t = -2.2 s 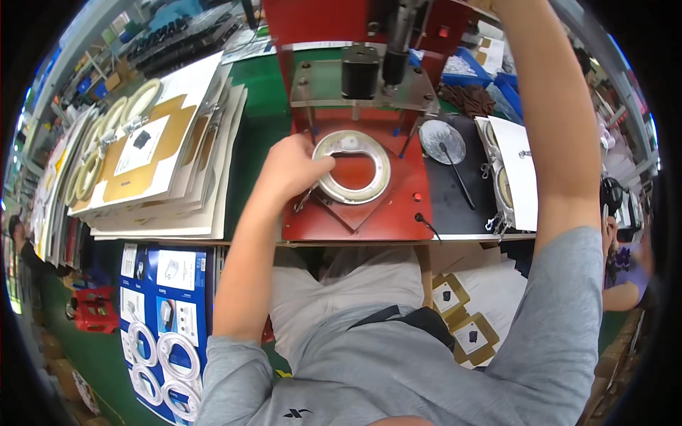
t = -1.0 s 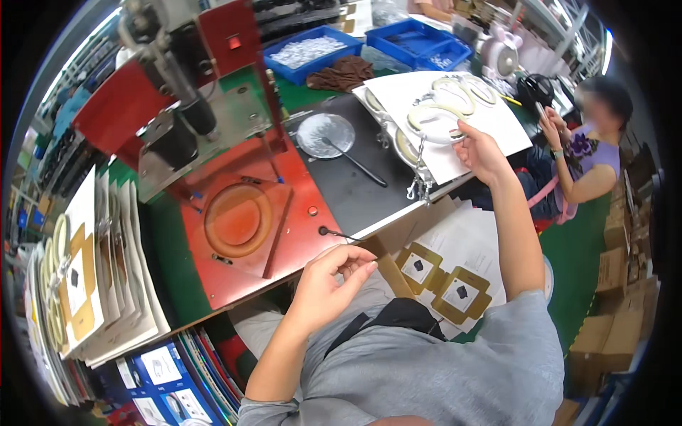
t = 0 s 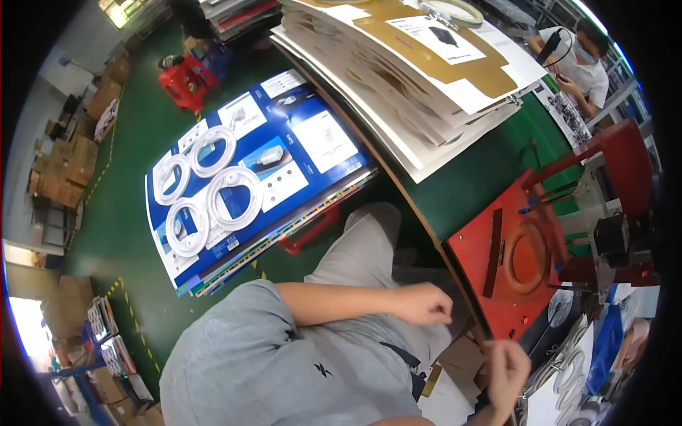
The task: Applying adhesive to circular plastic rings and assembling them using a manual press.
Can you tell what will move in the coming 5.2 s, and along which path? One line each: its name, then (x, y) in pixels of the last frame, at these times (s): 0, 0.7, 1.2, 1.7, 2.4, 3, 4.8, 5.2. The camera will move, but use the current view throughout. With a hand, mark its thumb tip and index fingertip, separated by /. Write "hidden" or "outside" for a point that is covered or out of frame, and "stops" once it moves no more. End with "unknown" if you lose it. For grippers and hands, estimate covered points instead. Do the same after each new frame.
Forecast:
white plastic ring cover: (233, 198) (234, 196) (413, 217) (527, 258) stops
cream toothed ring with grey band and clasp: (452, 11) (452, 11) (452, 11) (452, 11) (453, 8) (503, 124) (496, 290) (495, 293)
left hand: (444, 322)/(440, 318) (263, 217)/(243, 208) (357, 174)/(383, 190) (503, 286)/(521, 278) (446, 10)/outside (482, 81)/(493, 66) (455, 265)/(463, 274) (457, 268)/(463, 277)
right hand: (495, 348)/(489, 348) (416, 293)/(412, 295) (417, 306)/(414, 306) (436, 321)/(433, 317) (448, 309)/(465, 292) (448, 310)/(453, 298) (514, 335)/(542, 277) (503, 326)/(536, 283)

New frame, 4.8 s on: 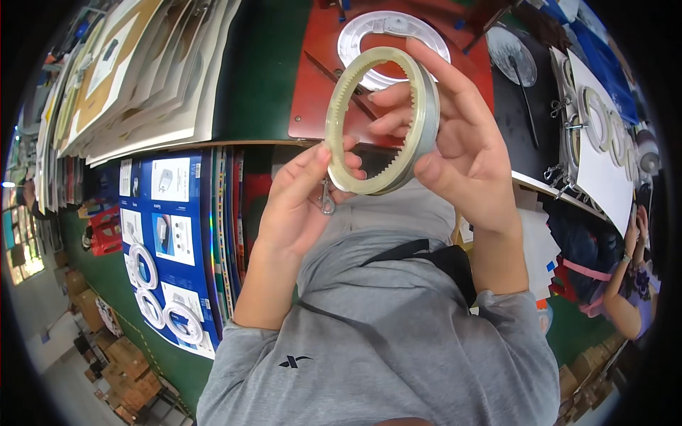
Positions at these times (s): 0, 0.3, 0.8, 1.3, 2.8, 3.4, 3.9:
cream toothed ring with grey band and clasp: (382, 120) (388, 124) (393, 126) (434, 154) (405, 142) (408, 152) (445, 181)
black adhesive brush: (526, 104) (526, 104) (526, 104) (526, 104) (526, 70) (544, 110) (538, 135)
left hand: (317, 146)/(348, 138) (320, 148)/(349, 143) (319, 139)/(348, 135) (375, 192)/(369, 151) (355, 151)/(354, 124) (351, 155)/(350, 127) (352, 147)/(362, 103)
right hand: (429, 163)/(415, 50) (411, 161)/(423, 63) (385, 206)/(435, 64) (501, 166)/(470, 115) (536, 90)/(538, 90) (546, 108)/(547, 105) (556, 167)/(544, 144)

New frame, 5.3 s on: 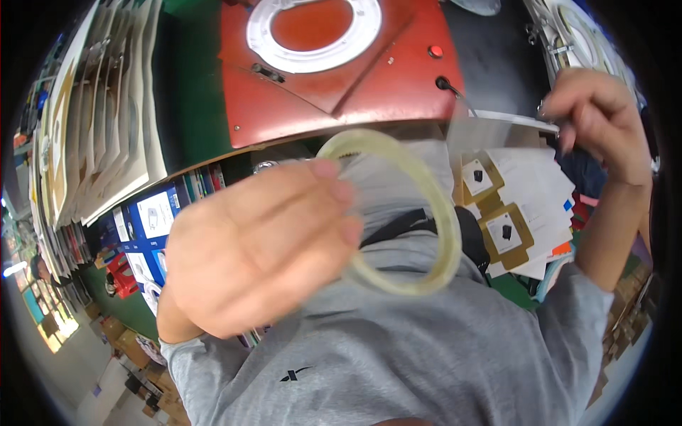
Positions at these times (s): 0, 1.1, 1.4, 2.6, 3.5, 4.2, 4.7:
cream toothed ring with grey band and clasp: (388, 211) (290, 47) (309, 3) outside stops
left hand: (332, 247)/(339, 220) (243, 73)/(231, 68) (261, 24)/(251, 38) (203, 160)/(205, 152) (266, 186)/(310, 159) (304, 175)/(303, 170) (328, 251)/(323, 234)
right hand: (573, 104)/(544, 100) (382, 42)/(384, 16) (292, 68)/(295, 36) (322, 211)/(331, 195) (312, 225)/(286, 191) (290, 200)/(294, 202) (263, 258)/(269, 257)

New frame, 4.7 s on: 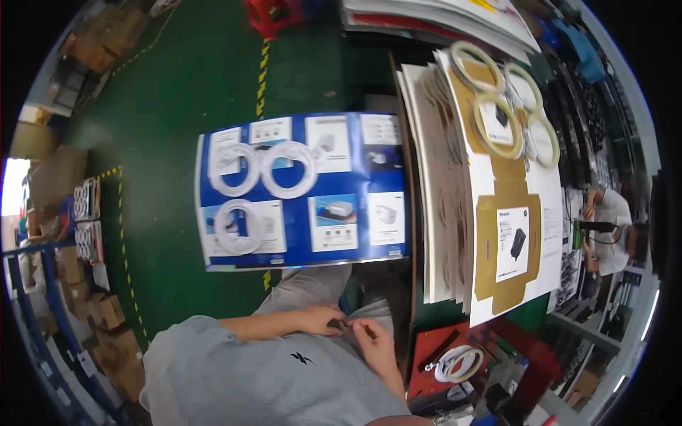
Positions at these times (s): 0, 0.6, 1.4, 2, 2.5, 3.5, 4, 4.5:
black tray with white liner and grid corner: hidden (373, 107) (373, 107) (373, 107) (373, 107) (371, 121) (289, 30) (250, 62)
left hand: (338, 334)/(344, 325) (250, 353)/(264, 337) (123, 288)/(128, 290) (125, 160)/(130, 170) (273, 67)/(272, 80) (354, 107)/(355, 114) (273, 18)/(271, 22) (320, 51)/(319, 53)
right hand: (355, 326)/(351, 324) (328, 346)/(332, 345) (262, 309)/(267, 313) (211, 257)/(215, 260) (185, 95)/(187, 99) (199, 98)/(201, 99) (240, 78)/(241, 102) (190, 94)/(190, 95)

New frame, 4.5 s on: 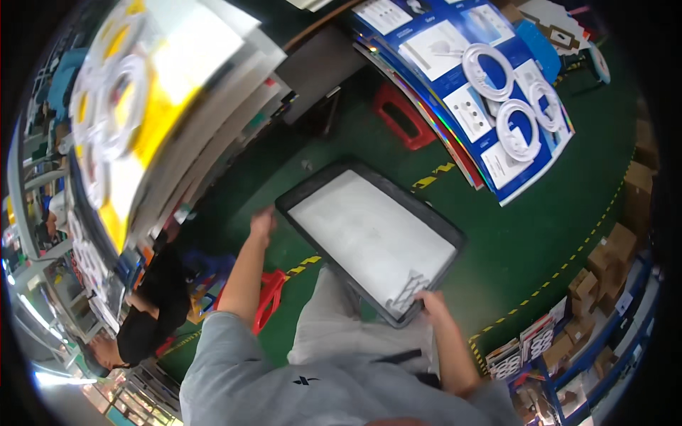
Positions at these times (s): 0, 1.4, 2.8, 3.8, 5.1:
black tray with white liner and grid corner: (371, 239) (498, 297) hidden hidden hidden
black tray with white liner: hidden (285, 228) (579, 154) (561, 54) (576, 54)
left hand: (273, 203)/(273, 206) (269, 290)/(280, 285) (554, 208)/(555, 211) (585, 124)/(583, 126) (641, 146)/(638, 146)
right hand: (415, 297)/(415, 295) (484, 325)/(481, 322) (638, 219)/(634, 216) unknown

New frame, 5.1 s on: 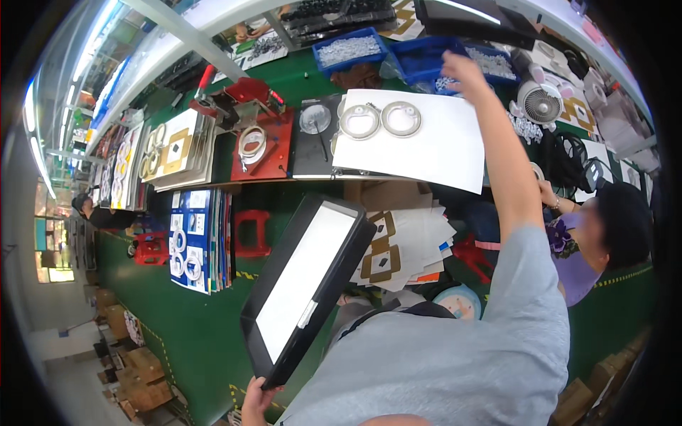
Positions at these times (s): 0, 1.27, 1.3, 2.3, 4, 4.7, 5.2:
black tray with white liner: (304, 282) (481, 67) (483, 67) (475, 12) hidden hidden hidden
blue plastic stool: (313, 262) (313, 262) (313, 262) (313, 262) (313, 262) (304, 239) (307, 234)
left hand: (263, 378)/(266, 376) (297, 340)/(299, 339) (300, 344)/(302, 344) (327, 381)/(326, 381) (249, 261)/(252, 263) (296, 237)/(297, 209) (293, 234)/(319, 217)
right hand: (441, 58)/(440, 64) (492, 103)/(486, 107) (490, 92)/(485, 99) (488, 32)/(483, 39) (347, 301)/(348, 307) (341, 286)/(345, 287) (364, 263)/(367, 260)

